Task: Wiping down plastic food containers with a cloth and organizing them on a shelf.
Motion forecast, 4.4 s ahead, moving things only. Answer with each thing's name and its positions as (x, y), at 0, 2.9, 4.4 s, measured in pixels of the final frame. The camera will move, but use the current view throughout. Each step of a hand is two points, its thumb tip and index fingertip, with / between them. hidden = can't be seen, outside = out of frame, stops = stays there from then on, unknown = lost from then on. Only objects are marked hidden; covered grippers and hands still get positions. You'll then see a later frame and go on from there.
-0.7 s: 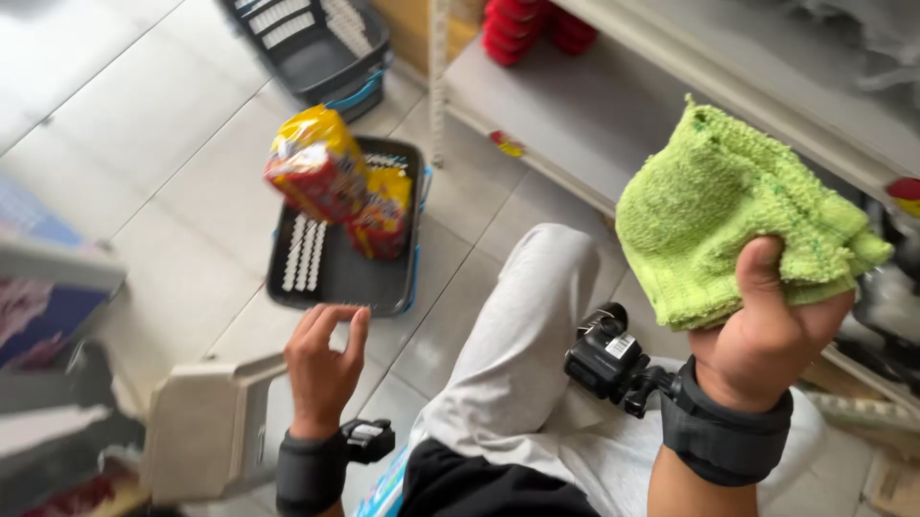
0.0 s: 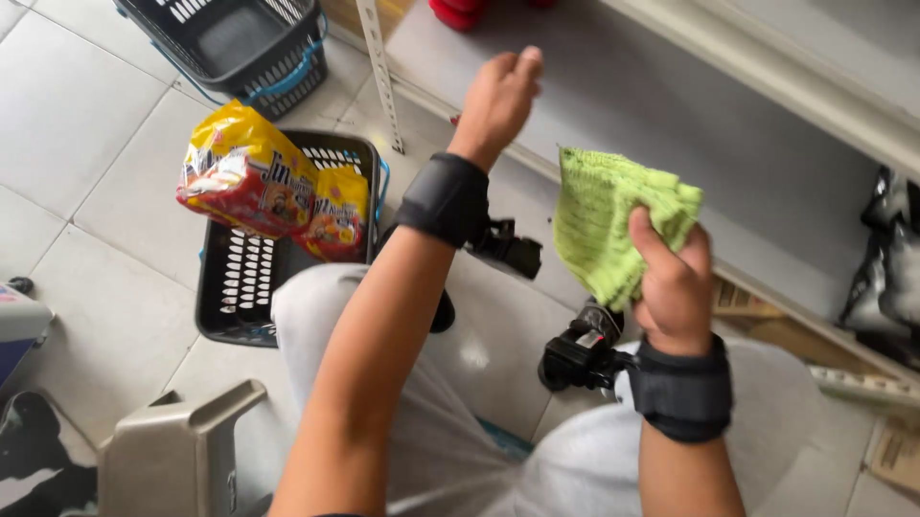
green cloth: (618, 218) (566, 93) (566, 93)
stack of red food containers: (460, 11) (494, 48) (533, 72)
right hand: (640, 212)/(632, 188) outside/(529, 2) (575, 54)/(541, 53)

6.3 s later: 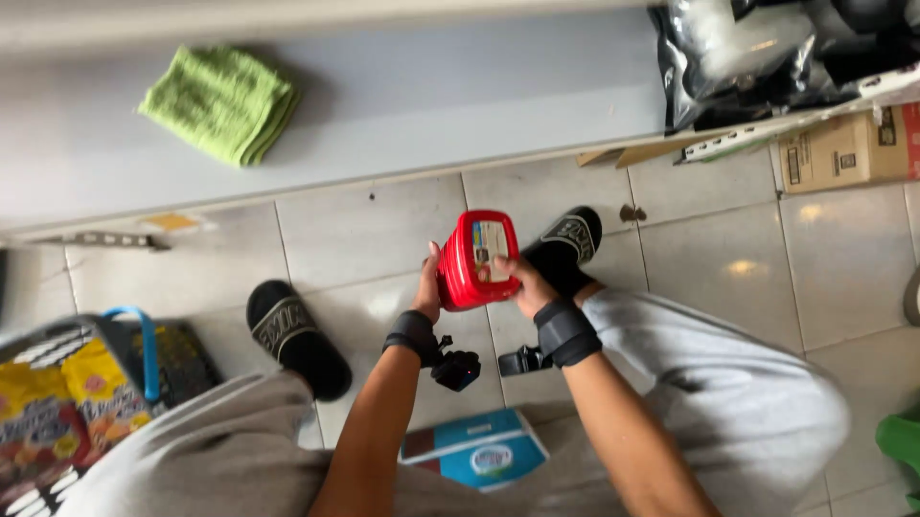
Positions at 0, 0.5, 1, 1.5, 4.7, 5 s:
stack of red food containers: (479, 260) (485, 262) (491, 263) (497, 262) (350, 317) (350, 317)
stack of red food containers: hidden hidden hidden hidden (30, 60) (23, 86)
left hand: (429, 244)/(452, 248) (449, 253)/(446, 243) (440, 255)/(459, 262) (449, 253)/(457, 257) (17, 180)/(86, 149) (36, 203)/(108, 190)
right hand: (500, 259)/(484, 250) (505, 266)/(495, 246) (498, 264)/(489, 250) (502, 266)/(494, 250) outside outside

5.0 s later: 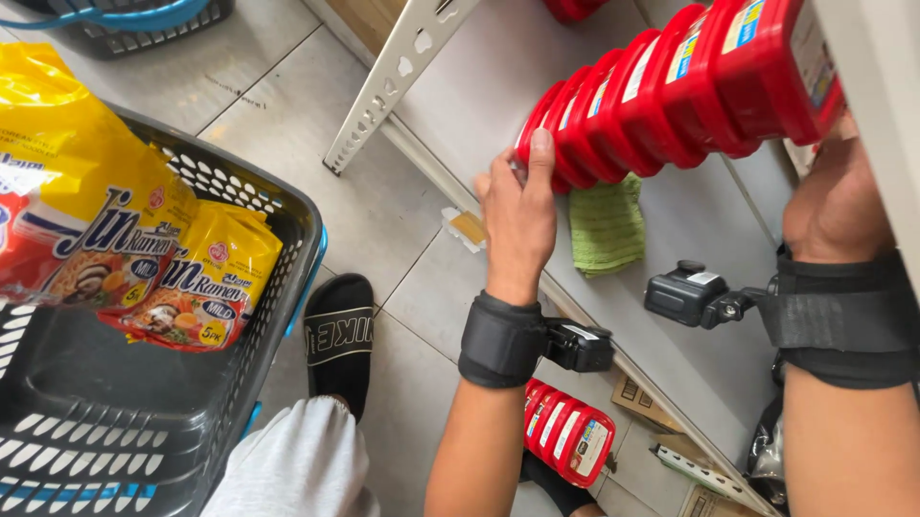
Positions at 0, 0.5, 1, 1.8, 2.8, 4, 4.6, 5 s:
stack of red food containers: (676, 93) (650, 108) (638, 118) (600, 152) (599, 223) (680, 477) (646, 409) (651, 402)
left hand: (540, 136)/(510, 142) (595, 95)/(552, 107) (549, 153)/(514, 165) (486, 156)/(502, 172) (489, 173)/(511, 176) (601, 375)/(596, 393) (571, 339)/(543, 356) (569, 348)/(548, 344)
right hand: (870, 101)/(839, 70) (808, 87)/(695, 52) (777, 104)/(679, 63) (707, 154)/(631, 131) (671, 266)/(623, 207) outside/(729, 492) (732, 477)/(693, 411) (739, 469)/(698, 405)

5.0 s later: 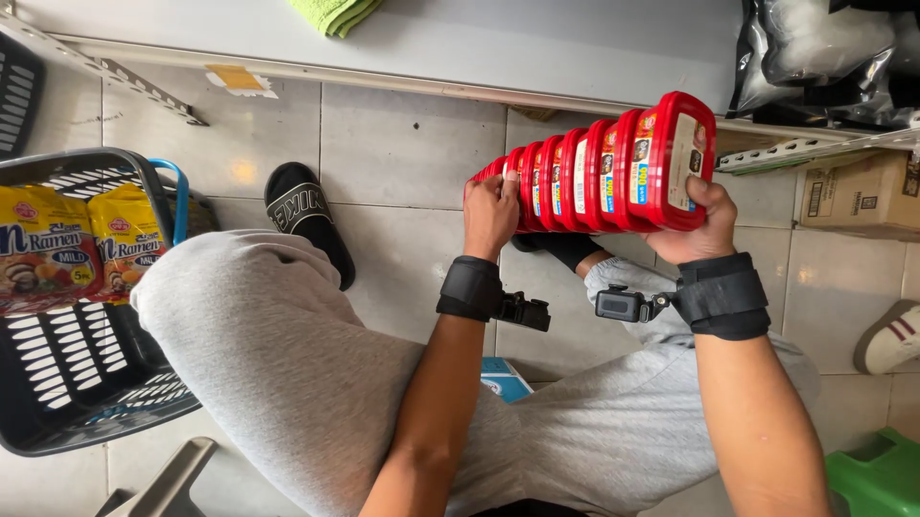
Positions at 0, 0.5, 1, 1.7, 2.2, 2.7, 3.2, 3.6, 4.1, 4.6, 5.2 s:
stack of red food containers: (611, 172) (597, 173) (586, 171) (571, 175) (577, 169) (583, 170) (550, 176) (554, 176) (683, 168) (585, 172) (561, 181)
left hand: (516, 173)/(506, 183) (511, 181)/(504, 187) (489, 183)/(488, 186) (489, 177)/(490, 161) (473, 176)/(477, 162) (472, 166)/(482, 153) (573, 163)/(535, 140) (604, 169)/(548, 135) (713, 185)/(624, 129) (550, 167)/(546, 162) (526, 192)/(521, 178)
right hand: (700, 183)/(652, 141) (662, 179)/(625, 151) (657, 173)/(628, 149) (708, 155)/(638, 136) (734, 155)/(655, 128) (737, 161)/(655, 137) (651, 161)/(621, 130) (651, 165)/(629, 123) (759, 177)/(739, 123) (584, 177)/(569, 176) (550, 196)/(550, 173)

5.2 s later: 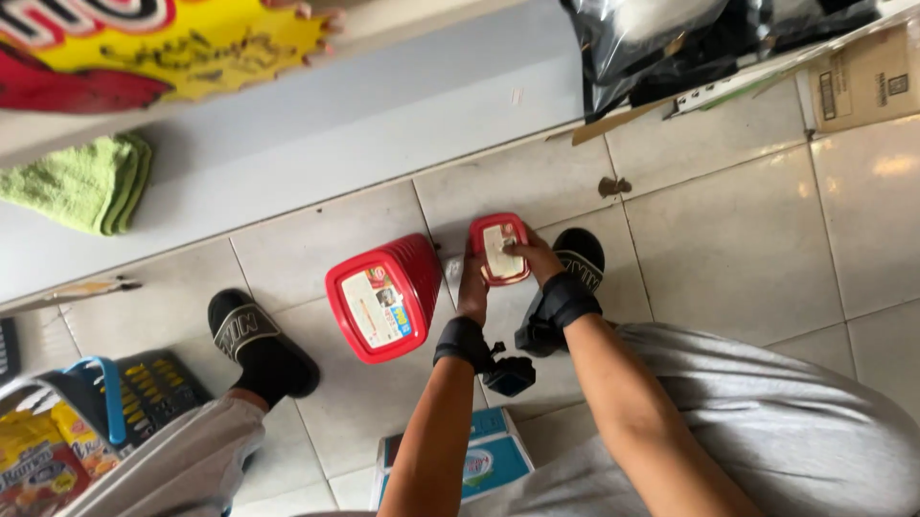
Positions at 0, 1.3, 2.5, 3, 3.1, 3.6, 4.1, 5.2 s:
stack of red food containers: (497, 250) (506, 233) stops
stack of red food containers: hidden outside hidden outside outside outside outside (74, 254)
left hand: (480, 253)/(478, 234) outside/(20, 104) outside/(20, 80) outside/(75, 143) outside/(85, 150) (89, 230)/(161, 191) (112, 261)/(178, 229) (137, 278)/(149, 255)
right hand: (505, 251)/(504, 223) (8, 123)/(50, 135) outside outside outside outside outside outside

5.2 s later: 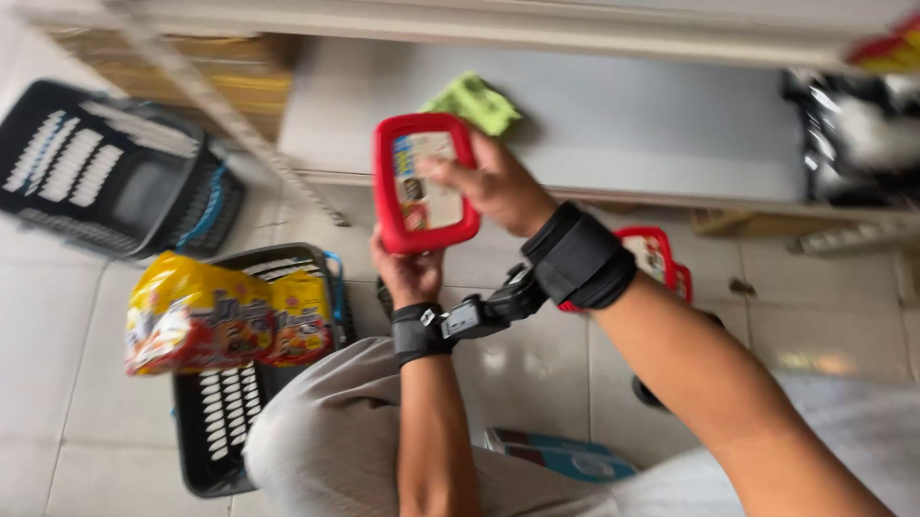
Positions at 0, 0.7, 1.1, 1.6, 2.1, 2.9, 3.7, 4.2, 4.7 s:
stack of red food containers: (425, 184) (888, 317) (785, 320) (777, 311) (771, 307) (753, 295) (773, 300) (783, 299) (781, 301)
left hand: (381, 229)/(401, 214) (718, 293)/(737, 293) (677, 321)/(694, 315) (682, 326)/(703, 326) (686, 318)/(699, 320) (667, 313)/(704, 341) (772, 323)/(728, 298) (808, 329)/(739, 295) (804, 327)/(738, 295)

